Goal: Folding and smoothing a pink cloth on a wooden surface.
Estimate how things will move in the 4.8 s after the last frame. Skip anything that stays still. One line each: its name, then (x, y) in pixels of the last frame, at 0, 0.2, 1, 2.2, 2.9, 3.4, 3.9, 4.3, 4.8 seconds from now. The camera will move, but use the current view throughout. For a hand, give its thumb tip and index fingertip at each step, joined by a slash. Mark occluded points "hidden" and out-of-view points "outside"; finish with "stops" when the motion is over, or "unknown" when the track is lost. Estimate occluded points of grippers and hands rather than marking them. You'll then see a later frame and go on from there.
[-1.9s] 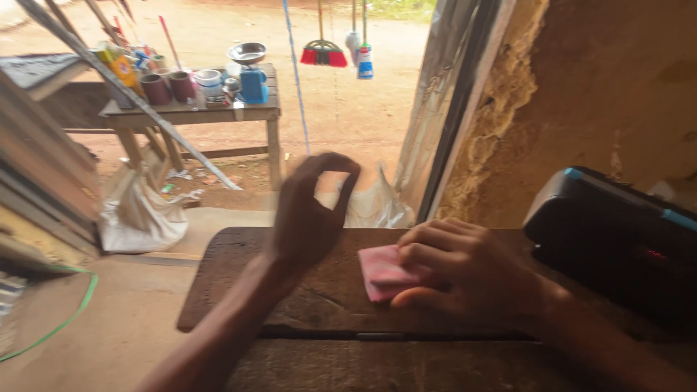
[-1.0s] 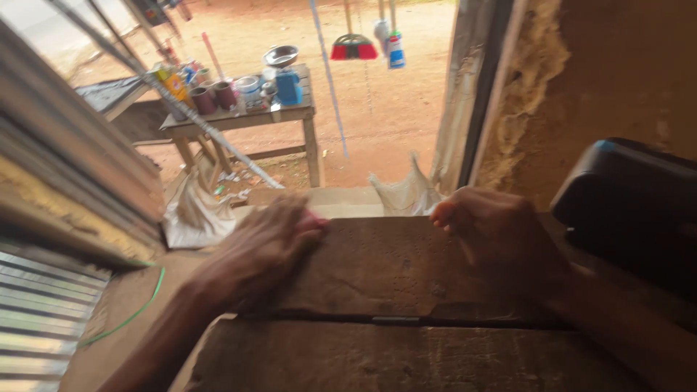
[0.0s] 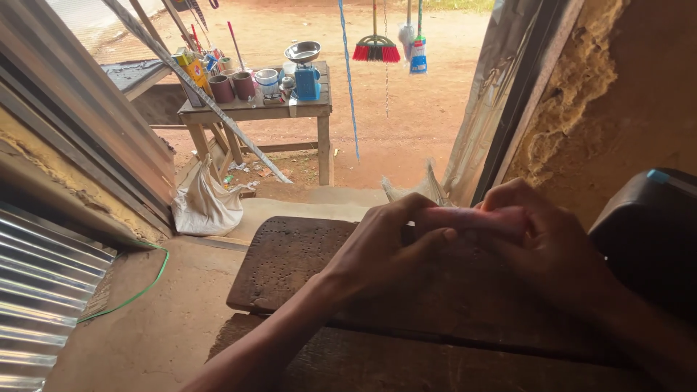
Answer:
pink cloth: (470, 223) (461, 208) (444, 198) (447, 224) (451, 223) (462, 225) (454, 223) (448, 235) (457, 255)
left hand: (449, 235)/(437, 221) (431, 204)/(428, 182) (406, 186)/(410, 181) (425, 205)/(423, 194) (422, 200)/(418, 198) (425, 208)/(418, 205) (426, 206)/(425, 202) (420, 244)/(428, 230) (467, 271)/(469, 219)
right hand: (476, 234)/(485, 213) (486, 227)/(492, 170) (479, 236)/(471, 184) (483, 226)/(474, 205) (491, 214)/(487, 201) (495, 211)/(486, 197) (489, 216)/(487, 205) (473, 265)/(468, 258) (518, 205)/(499, 216)

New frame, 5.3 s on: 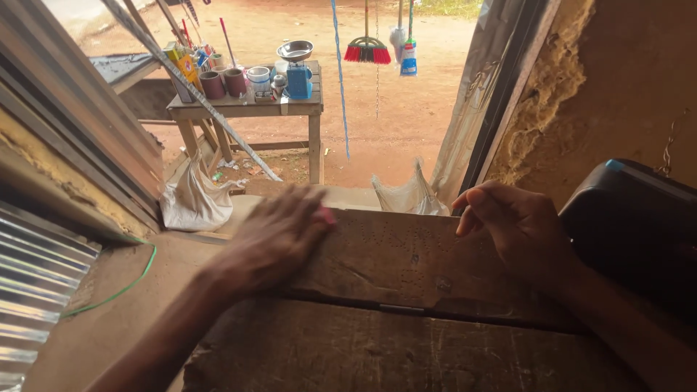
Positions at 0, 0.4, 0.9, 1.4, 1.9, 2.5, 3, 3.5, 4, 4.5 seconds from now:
pink cloth: (320, 218) (475, 246) (398, 258) (281, 230) (413, 244) (385, 262) (427, 249) (438, 204) (438, 192) (438, 193)
left hand: (327, 223)/(321, 188) (477, 259)/(472, 205) (374, 152)/(383, 154) (454, 199)/(452, 198) (427, 185)/(422, 194) (411, 182)/(399, 198) (421, 199)/(407, 214) (422, 189)/(423, 185) (416, 172)/(417, 166) (433, 201)/(422, 157)
right hand: (472, 198)/(457, 209) (480, 189)/(466, 197) (413, 270)/(384, 229) (342, 243)/(317, 215) (403, 253)/(383, 237) (403, 272)/(374, 252) (434, 233)/(424, 210) (453, 200)/(453, 183) (461, 194)/(456, 178) (453, 204)/(449, 189)

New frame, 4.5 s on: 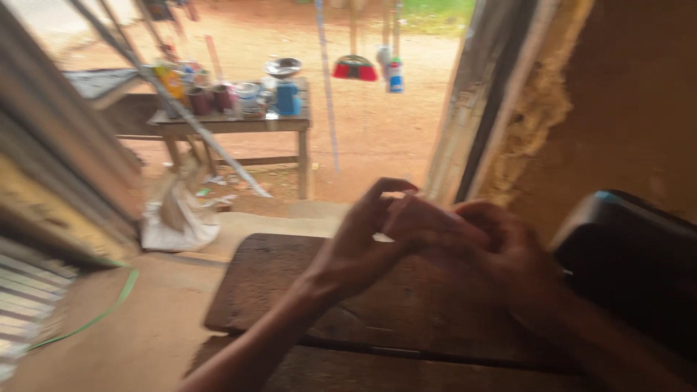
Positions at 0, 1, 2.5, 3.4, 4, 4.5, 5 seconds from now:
pink cloth: (433, 229) (436, 232) (436, 256) (430, 235) (423, 234) stops
left hand: (428, 240)/(417, 192) (421, 219)/(419, 204) (428, 235)/(426, 234) (408, 208)/(405, 201) (405, 203)/(402, 201) (395, 196)/(389, 190) (395, 195)/(390, 195)
right hand: (449, 240)/(444, 222) (454, 241)/(453, 211) (452, 242)/(451, 232) (459, 231)/(452, 218) (459, 225)/(446, 215) (459, 222)/(451, 210) (467, 218)/(459, 205)

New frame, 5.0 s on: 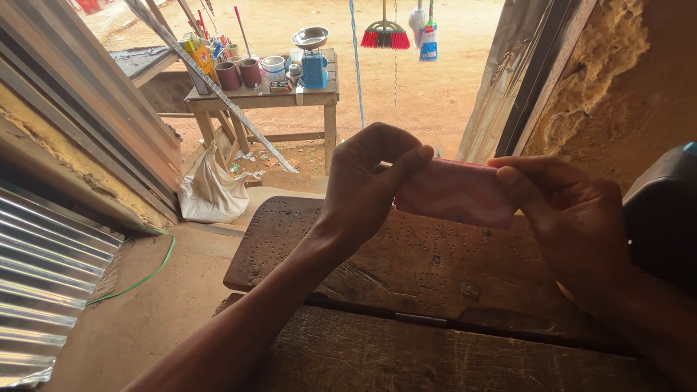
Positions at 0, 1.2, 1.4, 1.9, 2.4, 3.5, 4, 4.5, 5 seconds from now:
pink cloth: (455, 193) (449, 190) (449, 189) (457, 192) (462, 208) (373, 221) (427, 237) (492, 256) (474, 260)
left hand: (426, 155)/(420, 155) (420, 149)/(418, 150) (422, 150)/(420, 150) (435, 158)/(428, 145) (441, 167)/(436, 170) (386, 212)/(378, 213) (516, 242)/(504, 237) (489, 224)/(478, 229) (491, 184)/(489, 195)
right hand: (509, 179)/(499, 167) (500, 184)/(489, 171) (498, 185)/(486, 174) (499, 182)/(488, 172) (497, 192)/(483, 184) (484, 201)/(469, 197) (498, 183)/(477, 177) (485, 189)/(467, 178) (491, 171)/(472, 160)

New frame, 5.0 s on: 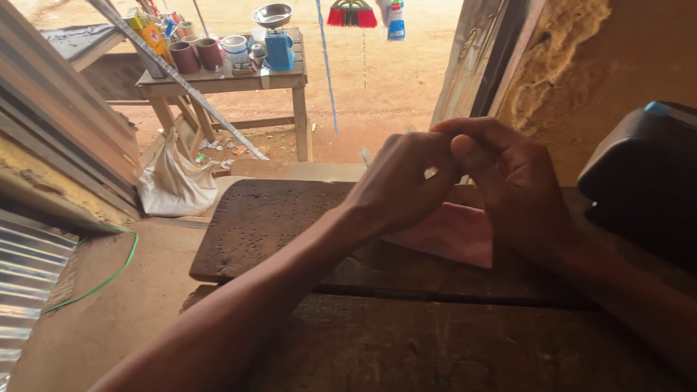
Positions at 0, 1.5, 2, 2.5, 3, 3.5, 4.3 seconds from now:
pink cloth: (449, 234) (416, 228) (415, 209) (419, 213) (424, 201) (428, 218) (459, 189)
left hand: (461, 157)/(460, 169) (426, 142)/(415, 160) (420, 143)/(404, 165) (413, 181)/(421, 179) (403, 175)/(404, 176) (425, 171)/(423, 173) (444, 215)/(457, 163)
right hand: (461, 144)/(442, 135) (443, 242)/(427, 224) (438, 230)/(415, 212) (436, 237)/(423, 218) (439, 231)/(428, 213) (445, 241)/(426, 225) (448, 196)/(456, 167)

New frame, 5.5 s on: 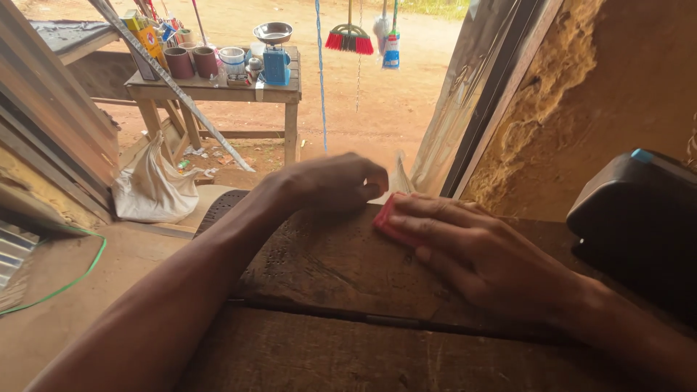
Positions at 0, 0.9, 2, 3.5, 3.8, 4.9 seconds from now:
pink cloth: (396, 220) (349, 255) (402, 254) stops
left hand: (384, 184)/(384, 194) (380, 154)/(382, 157) (426, 137)/(437, 121) (454, 226)/(458, 210) (428, 193)/(432, 189) (410, 177)/(416, 157)
right hand: (416, 262)/(377, 232) (365, 276)/(335, 256) (443, 176)/(421, 181) (447, 176)/(430, 179) (441, 181)/(425, 171) (438, 186)/(423, 185)

